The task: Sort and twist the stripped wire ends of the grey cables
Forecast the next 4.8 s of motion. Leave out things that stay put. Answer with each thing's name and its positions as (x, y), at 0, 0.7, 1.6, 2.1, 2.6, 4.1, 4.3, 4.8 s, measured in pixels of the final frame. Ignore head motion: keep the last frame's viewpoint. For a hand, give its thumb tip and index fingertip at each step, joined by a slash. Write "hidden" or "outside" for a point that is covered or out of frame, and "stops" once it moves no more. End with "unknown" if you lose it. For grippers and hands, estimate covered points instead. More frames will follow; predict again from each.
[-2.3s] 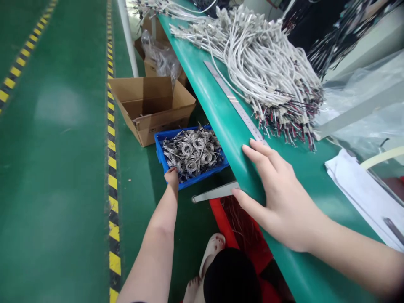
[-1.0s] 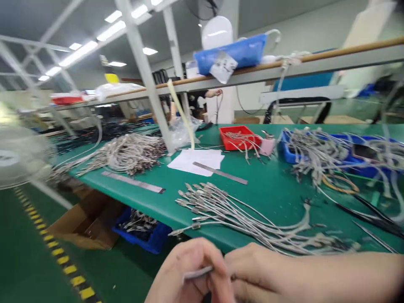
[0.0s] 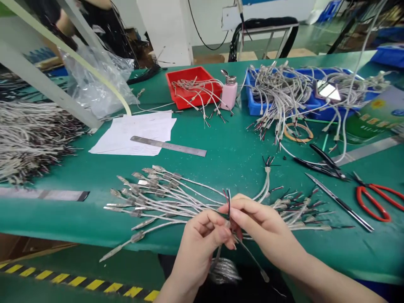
coiled grey cable: (223, 269) (231, 248) (225, 258) (223, 264) (232, 261) (225, 273) (224, 274) (223, 267)
left hand: (230, 227)/(225, 233) (233, 217)/(237, 227) (231, 226)/(229, 229) (231, 227)/(232, 231) (239, 240)/(234, 243) (228, 227)/(229, 228) (230, 221)/(229, 225) (223, 212)/(223, 215)
right hand: (230, 210)/(218, 215) (241, 199)/(240, 202) (233, 204)/(228, 207) (234, 207)/(229, 211) (242, 203)/(242, 204) (230, 228)/(237, 250) (228, 229)/(236, 246) (223, 233)/(232, 249)

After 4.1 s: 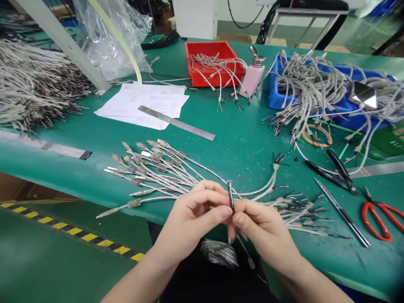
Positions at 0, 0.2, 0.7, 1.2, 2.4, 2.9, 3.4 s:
coiled grey cable: (219, 252) (218, 253) (218, 247) (218, 247) (212, 258) hidden outside
left hand: (228, 211)/(231, 212) (231, 206)/(231, 209) (226, 195)/(226, 198) (226, 193)/(222, 195) (221, 203)/(217, 207) unknown
right hand: (231, 212)/(232, 234) (228, 213)/(232, 230) (223, 215)/(227, 232) (220, 218)/(230, 233) (219, 225)/(222, 241) unknown

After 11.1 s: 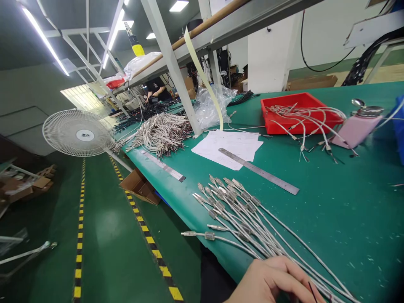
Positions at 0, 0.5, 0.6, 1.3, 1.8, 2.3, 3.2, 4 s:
coiled grey cable: (314, 295) (308, 292) (309, 292) outside outside outside outside outside
left hand: outside outside outside (319, 290)/(319, 302) (318, 280)/(322, 291) (317, 281)/(315, 288) (311, 278)/(308, 287) (262, 264)/(273, 268)

